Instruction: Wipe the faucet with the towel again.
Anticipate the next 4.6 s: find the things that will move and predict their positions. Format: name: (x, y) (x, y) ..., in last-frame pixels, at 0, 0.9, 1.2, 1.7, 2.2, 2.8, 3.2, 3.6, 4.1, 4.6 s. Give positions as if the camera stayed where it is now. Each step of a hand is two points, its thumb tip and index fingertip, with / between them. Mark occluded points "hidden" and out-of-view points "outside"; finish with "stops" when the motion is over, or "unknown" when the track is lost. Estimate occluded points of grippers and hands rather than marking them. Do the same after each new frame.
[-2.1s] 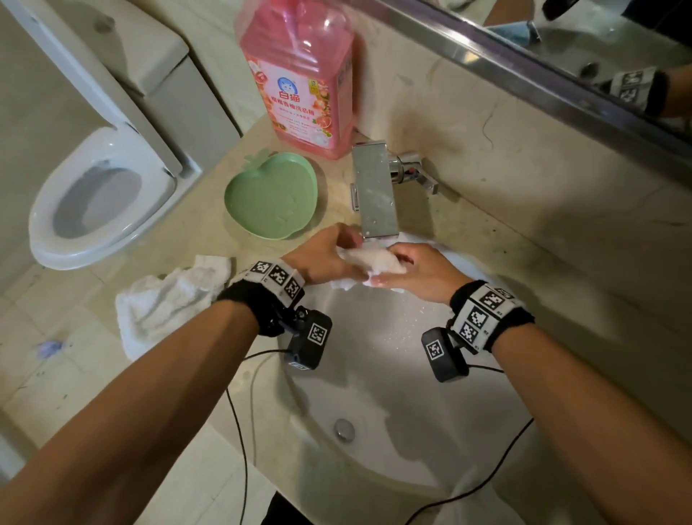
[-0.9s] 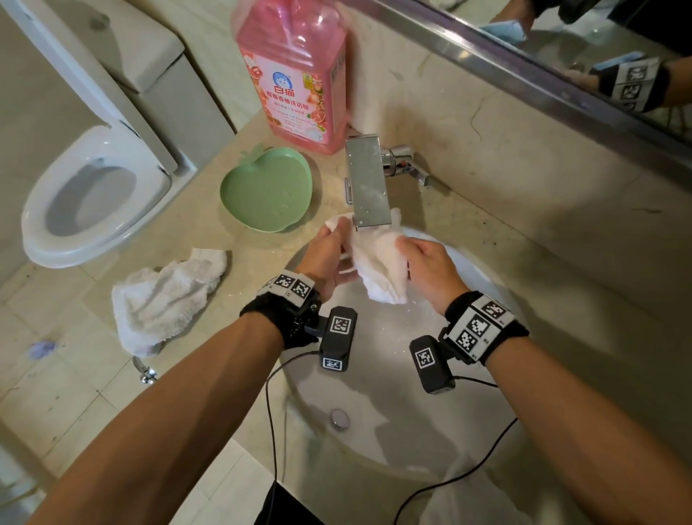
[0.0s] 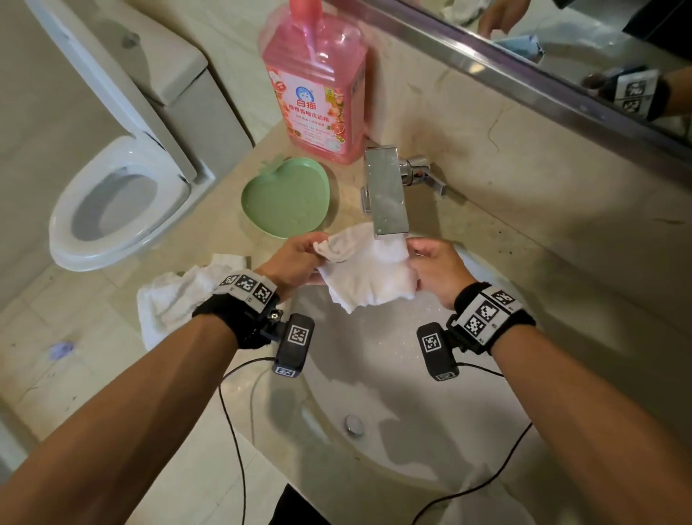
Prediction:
white towel with red flower: (367, 267) (397, 262) (394, 262) (388, 261) (396, 262) (377, 270) (381, 269) (388, 262) (385, 266) (374, 261)
left hand: (323, 268)/(344, 247) (390, 286)/(385, 263) (377, 264)/(377, 252) (380, 251)/(372, 253) (385, 262)/(378, 255) (367, 285)/(362, 254) (369, 263)/(373, 251) (371, 255)/(366, 250) (381, 259)/(365, 245) (375, 239)/(368, 237)
right hand: (412, 264)/(389, 251) (414, 266)/(405, 214) (401, 282)/(405, 254) (374, 281)/(382, 253) (391, 274)/(393, 256) (393, 280)/(394, 269) (398, 268)/(395, 259) (403, 257)/(410, 248) (414, 256)/(420, 250) (361, 271)/(379, 237)

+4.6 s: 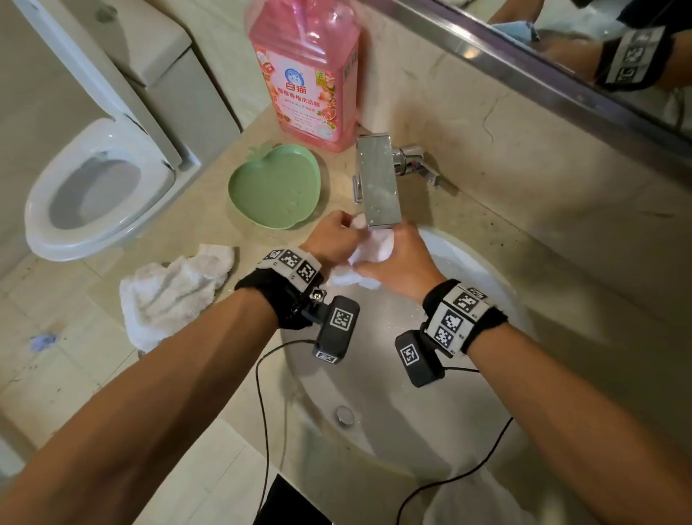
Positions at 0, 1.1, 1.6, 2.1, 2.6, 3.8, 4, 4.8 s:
white towel with red flower: (365, 252) (388, 252) (385, 254) (375, 259) (368, 249) (377, 259) (380, 260) (368, 256)
left hand: (367, 229)/(359, 228) (371, 235)/(368, 234) (373, 249)/(368, 244) (398, 255)/(367, 257) (361, 256)/(352, 232) (334, 249)/(356, 240) (360, 247)/(360, 247) (373, 282)/(367, 242)
right hand: (352, 262)/(371, 227) (369, 276)/(374, 255) (380, 261)/(388, 258) (384, 268)/(371, 251) (376, 257)/(377, 229) (432, 262)/(395, 255) (433, 260)/(399, 256) (384, 255)/(388, 244)

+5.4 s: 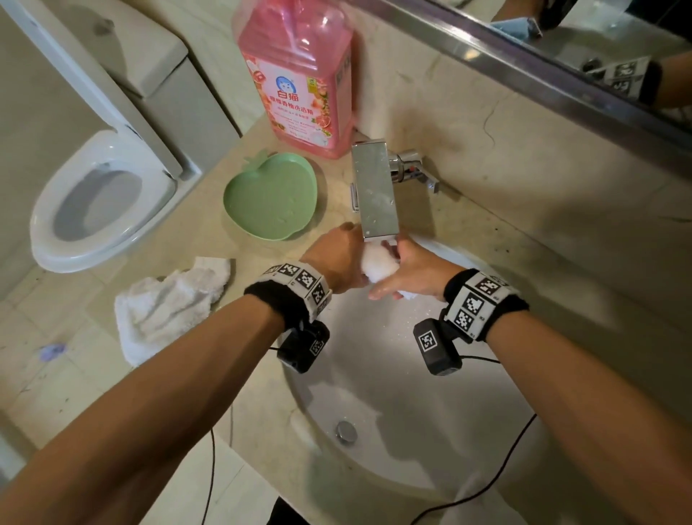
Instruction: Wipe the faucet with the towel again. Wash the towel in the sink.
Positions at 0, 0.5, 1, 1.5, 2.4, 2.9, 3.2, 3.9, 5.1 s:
white towel with red flower: (379, 263) (388, 259) (379, 257) (354, 264) (374, 258) (390, 254) (395, 266) (378, 256) (385, 254)
left hand: (371, 278)/(368, 237) (382, 251)/(384, 243) (369, 261)/(366, 222) (346, 264)/(338, 236) (371, 244)/(384, 247) (396, 283)/(393, 240) (361, 255)/(353, 245) (366, 279)/(369, 261) (370, 287)/(363, 243)
right hand: (368, 295)/(375, 246) (382, 265)/(388, 264) (371, 275)/(378, 250) (359, 266)/(357, 241) (361, 257)/(376, 222) (406, 257)/(399, 234) (392, 276)/(409, 260) (376, 270)/(369, 247) (387, 267)/(425, 188)

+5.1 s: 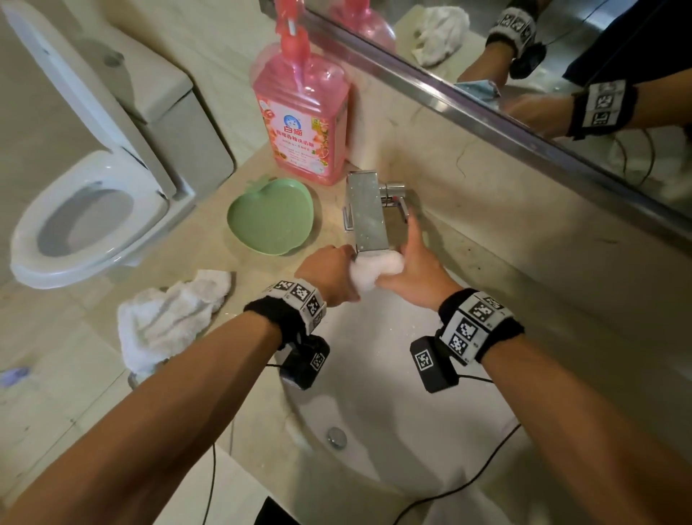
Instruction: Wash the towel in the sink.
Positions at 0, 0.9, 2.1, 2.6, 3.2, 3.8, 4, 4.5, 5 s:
white towel with red flower: (374, 268) (349, 344) (368, 339) (349, 355) (353, 349) (355, 341) (351, 345) (344, 388) (344, 363)
left hand: (361, 298)/(354, 259) (329, 323)/(338, 303) (334, 303)/(347, 278) (316, 353)/(327, 342) (336, 375)/(340, 338) (316, 316)/(340, 298) (327, 334)/(344, 312) (324, 401)/(326, 391) (338, 392)/(335, 358)
right hand: (376, 279)/(409, 212) (321, 386)/(343, 360) (336, 362)/(336, 328) (337, 382)/(355, 374) (349, 370)/(354, 345) (324, 398)/(341, 369) (325, 394)/(346, 370) (343, 401)/(352, 381) (347, 382)/(353, 350)

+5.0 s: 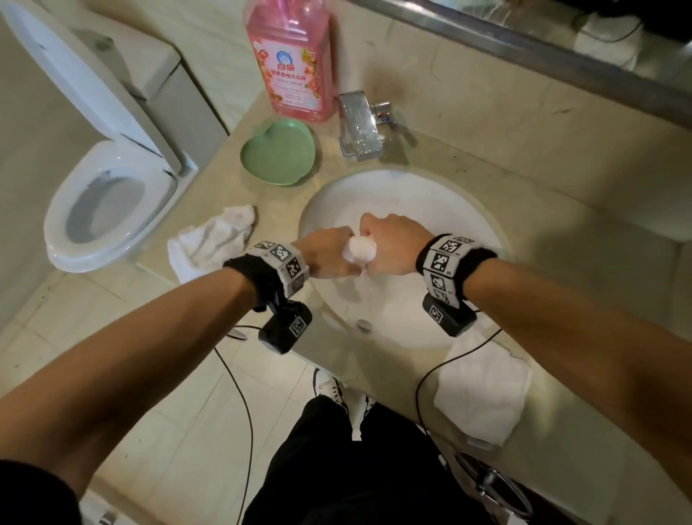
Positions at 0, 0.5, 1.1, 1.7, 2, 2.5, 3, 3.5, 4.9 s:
white towel with red flower: (361, 250) (362, 179) (362, 213) (338, 214) (357, 209) (379, 203) (379, 206) (385, 226) (389, 240)
left hand: (360, 270)/(354, 249) (363, 164)/(341, 144) (355, 211)/(342, 196) (300, 194)/(322, 195) (327, 196)/(344, 211) (370, 216)/(366, 206) (376, 197)/(380, 197) (372, 201)/(331, 188) (367, 240)/(342, 212)
right hand: (366, 264)/(367, 240) (353, 204)/(364, 167) (346, 238)/(355, 226) (325, 244)/(333, 231) (351, 238)/(362, 205) (399, 227)/(399, 186) (387, 232)/(388, 198) (406, 211)/(418, 196) (432, 246)/(420, 236)

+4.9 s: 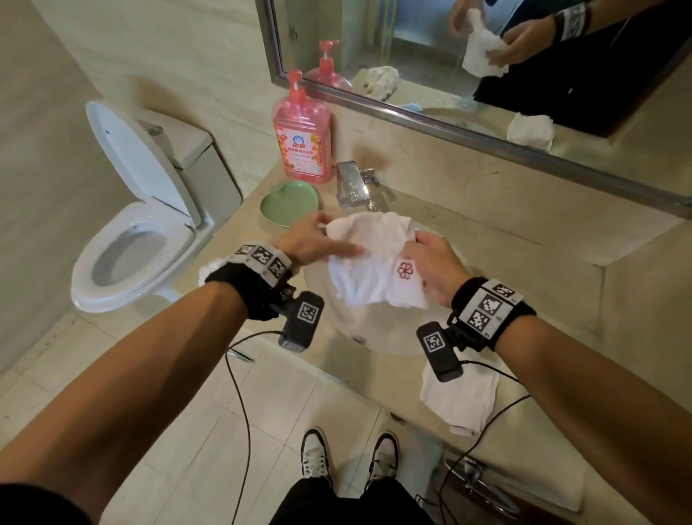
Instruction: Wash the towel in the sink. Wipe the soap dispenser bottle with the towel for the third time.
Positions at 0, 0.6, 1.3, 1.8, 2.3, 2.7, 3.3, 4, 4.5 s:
white towel with red flower: (375, 260) (423, 329) (442, 380) (456, 393) stops
white towel with red flower: (212, 271) (212, 271) (212, 271) (239, 267) (247, 276) (260, 250) (294, 234) (294, 243) (308, 236)
left hand: (359, 246)/(341, 232) (404, 298)/(393, 281) (429, 366)/(432, 336) (251, 283)/(237, 265) (225, 247)/(232, 245) (232, 219)/(238, 220) (274, 215)/(269, 218) (272, 214)/(266, 221) (277, 203)/(277, 238)
right hand: (404, 252)/(396, 247) (459, 326)/(457, 325) (480, 376)/(495, 366) (310, 278)/(312, 276) (249, 264)/(254, 255) (258, 220)/(267, 216) (282, 195)/(289, 184) (286, 201)/(294, 204) (296, 203)/(293, 204)

